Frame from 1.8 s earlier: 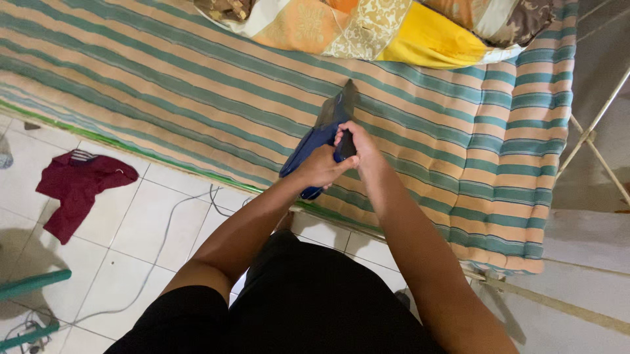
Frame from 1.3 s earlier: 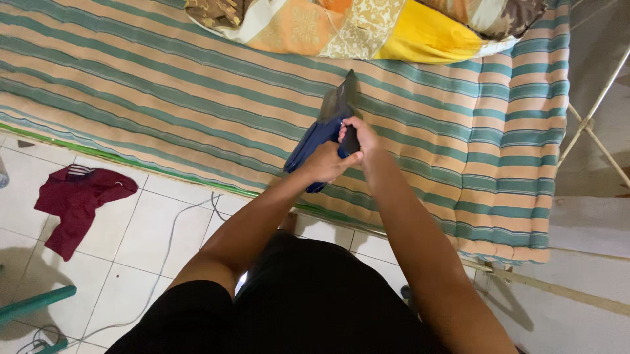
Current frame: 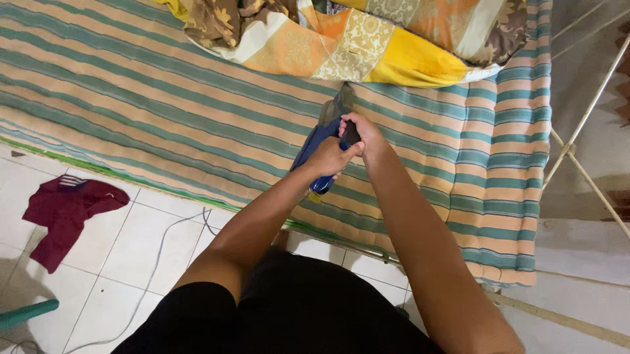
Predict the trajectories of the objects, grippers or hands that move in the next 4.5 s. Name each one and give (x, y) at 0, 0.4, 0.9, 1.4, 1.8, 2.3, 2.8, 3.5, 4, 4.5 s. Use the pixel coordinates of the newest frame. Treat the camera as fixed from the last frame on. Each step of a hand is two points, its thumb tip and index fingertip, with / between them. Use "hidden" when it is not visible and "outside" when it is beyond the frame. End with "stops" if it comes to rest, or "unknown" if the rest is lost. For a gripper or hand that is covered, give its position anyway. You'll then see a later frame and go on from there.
blue handheld vacuum cleaner: (328, 133) (326, 139) (314, 162) (324, 146) (335, 132) (321, 144) (289, 169) (308, 135) (306, 122) (300, 124)
left hand: (363, 145)/(341, 166) (359, 164)/(339, 183) (340, 193)/(324, 212) (357, 176)/(339, 188) (374, 155)/(351, 173) (356, 170)/(337, 187) (308, 201)/(298, 216) (333, 158)/(321, 164) (323, 132)/(313, 144) (310, 110)/(299, 131)
right hand: (343, 114)/(346, 120) (341, 127)/(342, 132) (328, 153)/(329, 158) (339, 139)/(339, 145) (352, 121)/(352, 127) (335, 134)/(337, 139) (296, 163)/(297, 168) (318, 127)/(319, 133) (311, 105)/(312, 111) (302, 94)/(302, 99)

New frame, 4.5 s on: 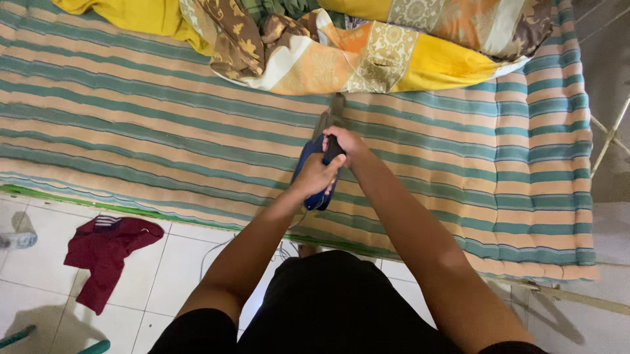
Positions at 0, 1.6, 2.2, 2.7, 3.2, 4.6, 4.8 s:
blue handheld vacuum cleaner: (321, 150) (356, 166) (353, 137) stops
yellow patchwork bed sheet: (382, 59) (382, 59) (375, 10) outside outside outside outside
left hand: (342, 157)/(331, 179) (341, 122)/(333, 115) (299, 16)/(305, 30) outside outside outside (296, 19)/outside
right hand: (326, 130)/(326, 136) (373, 158)/(379, 158) (394, 39)/(388, 45) unknown

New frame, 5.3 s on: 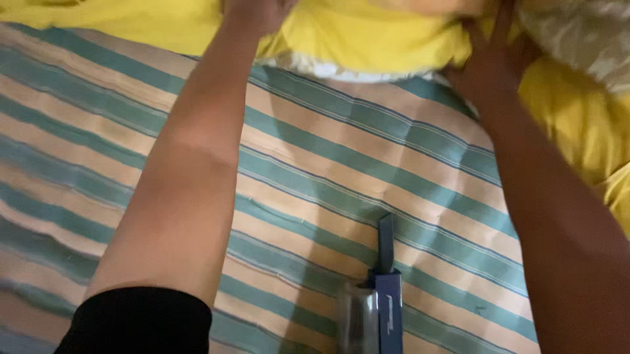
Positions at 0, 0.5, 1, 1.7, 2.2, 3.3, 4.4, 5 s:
blue handheld vacuum cleaner: (378, 325) (378, 325) (378, 325) outside outside (458, 328) (440, 328) outside
yellow patchwork bed sheet: (374, 29) (390, 12) (511, 140) stops
right hand: (441, 69)/(467, 17) (433, 65)/(464, 12) (418, 323)/(439, 304) outside outside outside/(449, 351) (471, 304)/(454, 313) (486, 324)/(470, 332)

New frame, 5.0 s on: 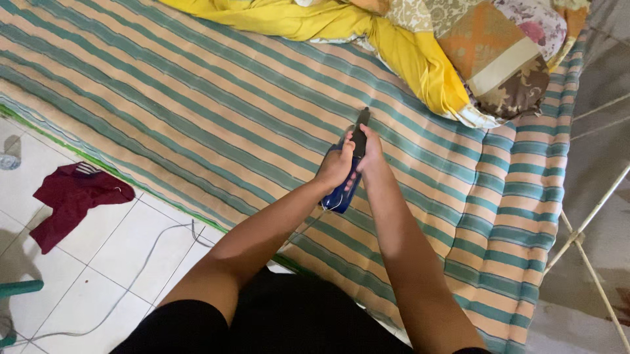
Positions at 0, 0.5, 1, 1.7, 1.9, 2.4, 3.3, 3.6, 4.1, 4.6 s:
blue handheld vacuum cleaner: (351, 155) (354, 174) (376, 131) (357, 164) (344, 180) (356, 153) (361, 132) (342, 147) (322, 166) (338, 140)
left hand: (350, 138)/(354, 169) (355, 163)/(358, 190) (398, 126)/(394, 153) (357, 152)/(362, 181) (343, 168)/(351, 199) (385, 159)/(375, 184) (390, 145)/(377, 159) (369, 157)/(359, 178) (333, 174)/(329, 196) (342, 134)/(342, 156)
right hand: (362, 123)/(355, 131) (365, 144)/(358, 149) (400, 108)/(386, 114) (367, 134)/(359, 143) (355, 148)/(346, 157) (386, 137)/(371, 142) (392, 119)/(374, 121) (371, 131)/(356, 136) (341, 149)/(329, 155) (351, 117)/(342, 126)

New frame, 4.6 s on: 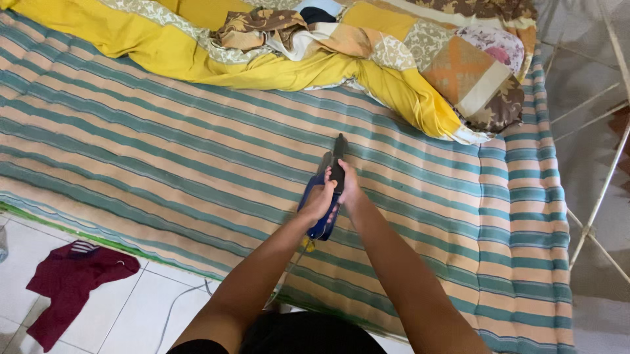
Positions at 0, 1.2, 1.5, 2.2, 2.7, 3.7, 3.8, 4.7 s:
blue handheld vacuum cleaner: (330, 182) (330, 181) (323, 204) (333, 168) (340, 150) (332, 160) (330, 163) (326, 186)
left hand: (334, 179)/(337, 199) (331, 179)/(335, 200) (321, 208)/(326, 230) (339, 163)/(342, 186) (347, 146)/(349, 170) (329, 161)/(336, 181) (328, 164)/(335, 184) (329, 187)/(332, 207)
right hand: (340, 159)/(332, 168) (337, 158)/(332, 166) (329, 181)/(323, 190) (342, 146)/(335, 152) (350, 128)/(344, 137) (336, 143)/(329, 152) (335, 145)/(328, 154) (332, 166)/(325, 176)

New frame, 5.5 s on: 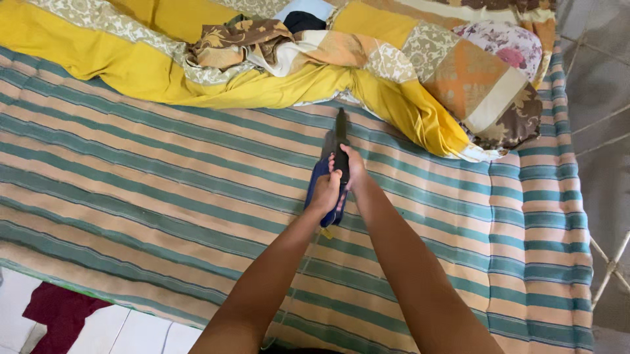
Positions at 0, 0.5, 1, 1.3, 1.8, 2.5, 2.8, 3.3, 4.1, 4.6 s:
blue handheld vacuum cleaner: (334, 165) (323, 185) (299, 243) (293, 267) (313, 227) (318, 205) (317, 219) (312, 244) (330, 186) (333, 193)
left hand: (338, 171)/(343, 191) (322, 191)/(328, 209) (292, 254)/(299, 274) (287, 281)/(293, 304) (321, 242)/(322, 263) (326, 222)/(329, 240) (327, 237)/(331, 253) (311, 262)/(319, 281) (335, 202)/(340, 222) (336, 206)/(342, 224)
right hand: (342, 144)/(335, 154) (330, 163)/(324, 173) (304, 219)/(297, 232) (301, 240)/(292, 252) (327, 203)/(318, 214) (328, 187)/(321, 198) (326, 200)/(319, 211) (316, 220)/(309, 233) (338, 168)/(330, 179) (340, 171)/(331, 183)

